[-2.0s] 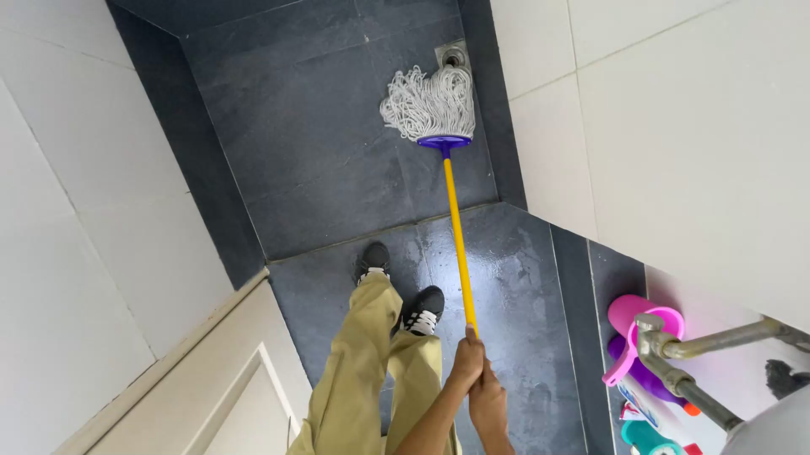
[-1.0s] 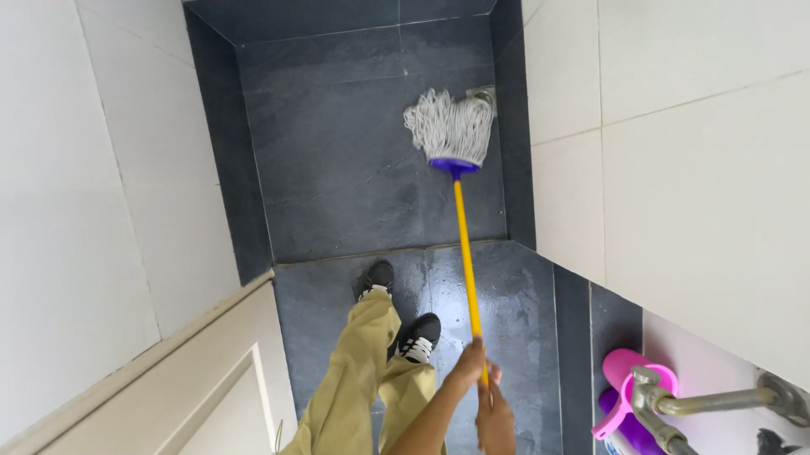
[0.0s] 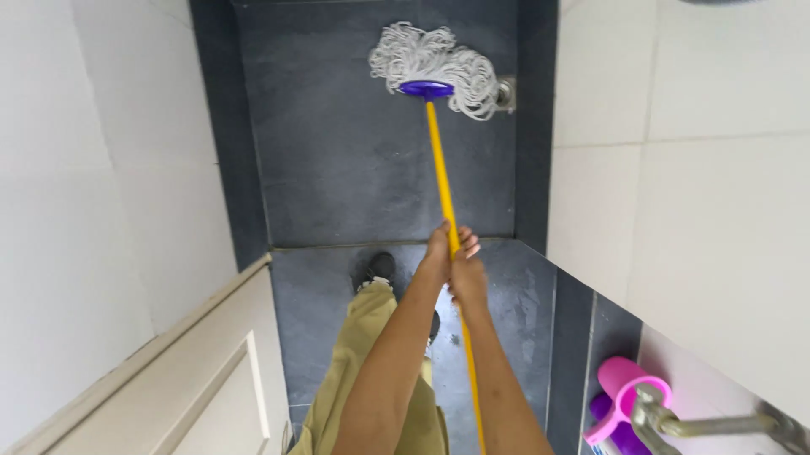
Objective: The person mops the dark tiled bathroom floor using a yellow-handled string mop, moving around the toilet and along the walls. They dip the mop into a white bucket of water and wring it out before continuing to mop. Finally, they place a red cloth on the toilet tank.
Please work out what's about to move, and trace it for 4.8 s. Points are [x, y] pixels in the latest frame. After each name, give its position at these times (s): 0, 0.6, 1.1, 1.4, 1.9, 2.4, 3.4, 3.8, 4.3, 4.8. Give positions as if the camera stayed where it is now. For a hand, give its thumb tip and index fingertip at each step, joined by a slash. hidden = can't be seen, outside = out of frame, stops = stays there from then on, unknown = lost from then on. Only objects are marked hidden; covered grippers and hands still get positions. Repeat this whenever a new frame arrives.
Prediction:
yellow-handled string mop: [443, 183] [428, 201] [402, 233] [372, 236] [354, 283] [398, 275] [371, 278] [453, 278] [360, 278] [382, 285]
left hand: [446, 217]/[460, 230] [453, 261]/[471, 281] [446, 275]/[470, 292] [409, 278]/[437, 289] [414, 322]/[443, 334] [434, 288]/[459, 296] [405, 284]/[427, 284] [490, 287]/[515, 289] [381, 284]/[402, 284] [409, 298]/[433, 301]
right hand: [460, 243]/[449, 268] [475, 310]/[476, 296] [480, 325]/[482, 314] [442, 324]/[445, 314] [448, 371]/[451, 356] [469, 316]/[490, 322] [436, 336]/[432, 316] [540, 334]/[533, 316] [410, 324]/[420, 317] [445, 351]/[439, 329]

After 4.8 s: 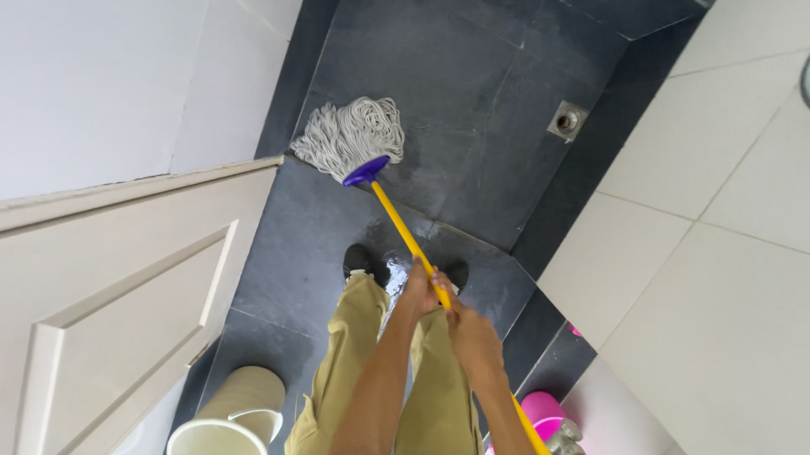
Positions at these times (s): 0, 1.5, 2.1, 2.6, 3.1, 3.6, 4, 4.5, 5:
yellow-handled string mop: [402, 230] [431, 218] [423, 217] [443, 207] [546, 275] [538, 264] [468, 242] [430, 212] [530, 265]
left hand: [412, 256]/[434, 268] [455, 238]/[473, 251] [414, 220]/[418, 196] [483, 238]/[485, 239] [586, 319]/[574, 321] [560, 304]/[557, 297] [459, 248]/[455, 239] [455, 248]/[453, 242] [544, 313]/[543, 314]
right hand: [448, 311]/[447, 290] [465, 317]/[466, 306] [442, 223]/[438, 241] [517, 281]/[512, 295] [626, 359]/[623, 379] [609, 331]/[614, 355] [506, 267]/[510, 285] [504, 280]/[514, 302] [582, 376]/[589, 398]

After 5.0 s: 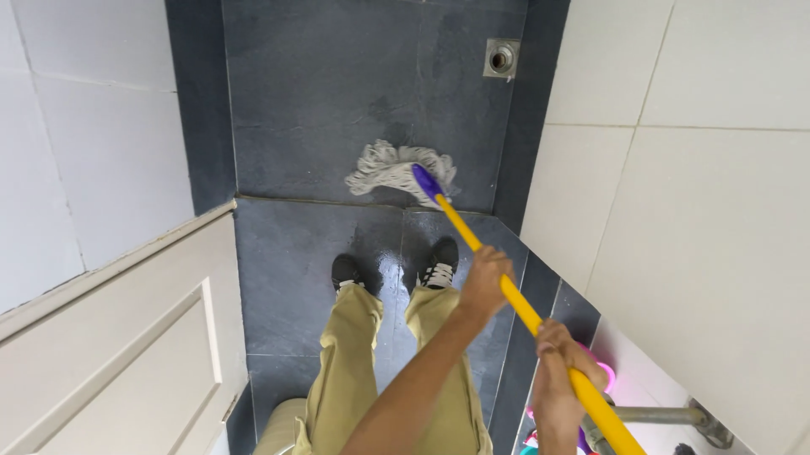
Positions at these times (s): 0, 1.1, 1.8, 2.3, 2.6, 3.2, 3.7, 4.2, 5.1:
yellow-handled string mop: [471, 239] [357, 239] [478, 250] [521, 248] [521, 244] [512, 168] outside outside outside
left hand: [512, 279]/[509, 281] [394, 266]/[393, 264] [505, 292]/[502, 293] [522, 296]/[523, 292] [524, 297]/[522, 297] [516, 235]/[513, 236] [452, 69]/[453, 69] [372, 47]/[375, 44] [474, 58]/[474, 54]
right hand: [542, 346]/[552, 369] [432, 311]/[444, 327] [537, 376]/[537, 390] [567, 375]/[562, 382] [573, 378]/[565, 389] [592, 303]/[571, 315] [506, 95]/[496, 105] [421, 55]/[418, 59] [551, 44]/[539, 61]

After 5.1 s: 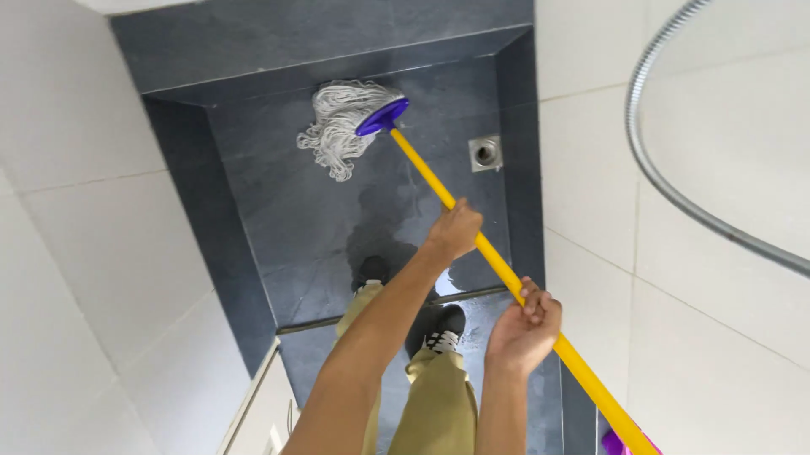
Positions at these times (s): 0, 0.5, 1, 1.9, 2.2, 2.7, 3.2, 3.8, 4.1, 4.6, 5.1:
yellow-handled string mop: [444, 196] [512, 189] [366, 206] [390, 214] [462, 220] [459, 209] [454, 213] [320, 189] [252, 192] [217, 195] [167, 224]
left hand: [473, 234]/[471, 229] [526, 237]/[528, 236] [390, 241]/[389, 229] [421, 254]/[420, 245] [480, 269]/[482, 260] [497, 256]/[485, 250] [457, 225]/[441, 206] [331, 197]/[350, 209] [272, 200]/[284, 211] [250, 221]/[270, 230] [214, 276]/[239, 286]
right hand: [547, 296]/[542, 320] [592, 305]/[585, 318] [455, 274]/[452, 284] [503, 306]/[497, 325] [554, 344]/[545, 364] [531, 320]/[515, 314] [483, 269]/[488, 263] [363, 254]/[357, 259] [282, 249]/[281, 258] [258, 282]/[260, 282] [237, 359]/[250, 340]

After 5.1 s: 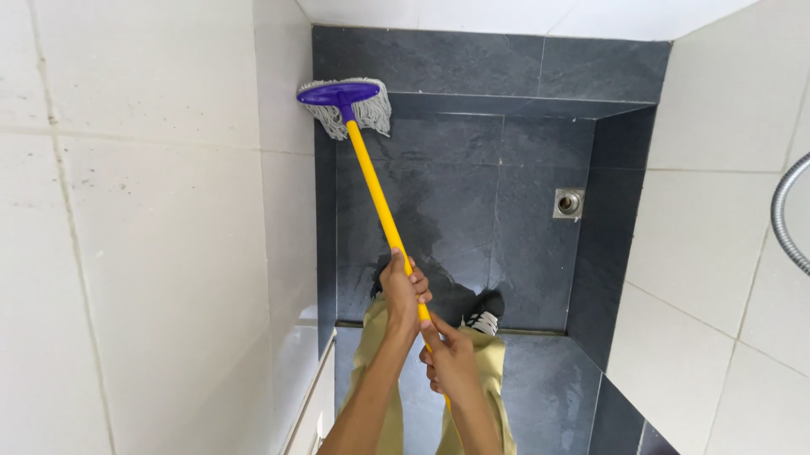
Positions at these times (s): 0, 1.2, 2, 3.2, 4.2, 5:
yellow-handled string mop: [378, 198] [375, 190] [412, 248] [415, 327] [405, 330] [401, 331]
left hand: [393, 250]/[410, 264] [388, 219]/[404, 234] [436, 279]/[456, 291] [461, 352]/[472, 362] [453, 359]/[464, 366] [444, 351]/[459, 359]
right hand: [425, 322]/[421, 310] [408, 278]/[403, 275] [474, 340]/[467, 334] [485, 409]/[483, 400] [474, 409]/[476, 399] [459, 407]/[461, 392]

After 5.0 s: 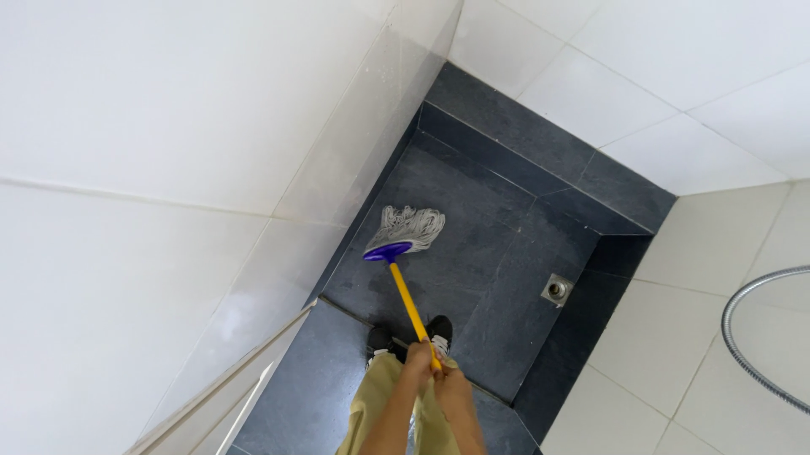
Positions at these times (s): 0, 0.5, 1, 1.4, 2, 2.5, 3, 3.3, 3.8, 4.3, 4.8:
yellow-handled string mop: [406, 296] [353, 349] [353, 350] [353, 360] [372, 337] [357, 331] [370, 338] [374, 327] [393, 299] [403, 279] [466, 205]
left hand: [427, 336]/[437, 347] [388, 369]/[399, 373] [393, 355]/[407, 354] [410, 363]/[421, 362] [423, 346]/[437, 338] [382, 326]/[386, 322] [402, 338]/[409, 333] [391, 321]/[400, 315] [412, 297]/[416, 292] [438, 277]/[436, 273] [491, 215]/[501, 214]
right hand: [436, 368]/[439, 361] [405, 394]/[409, 392] [404, 376]/[416, 377] [421, 385]/[435, 381] [441, 370]/[453, 374] [385, 346]/[402, 342] [422, 356]/[438, 347] [401, 340]/[413, 330] [425, 320]/[434, 310] [442, 299]/[453, 286] [492, 227]/[501, 215]

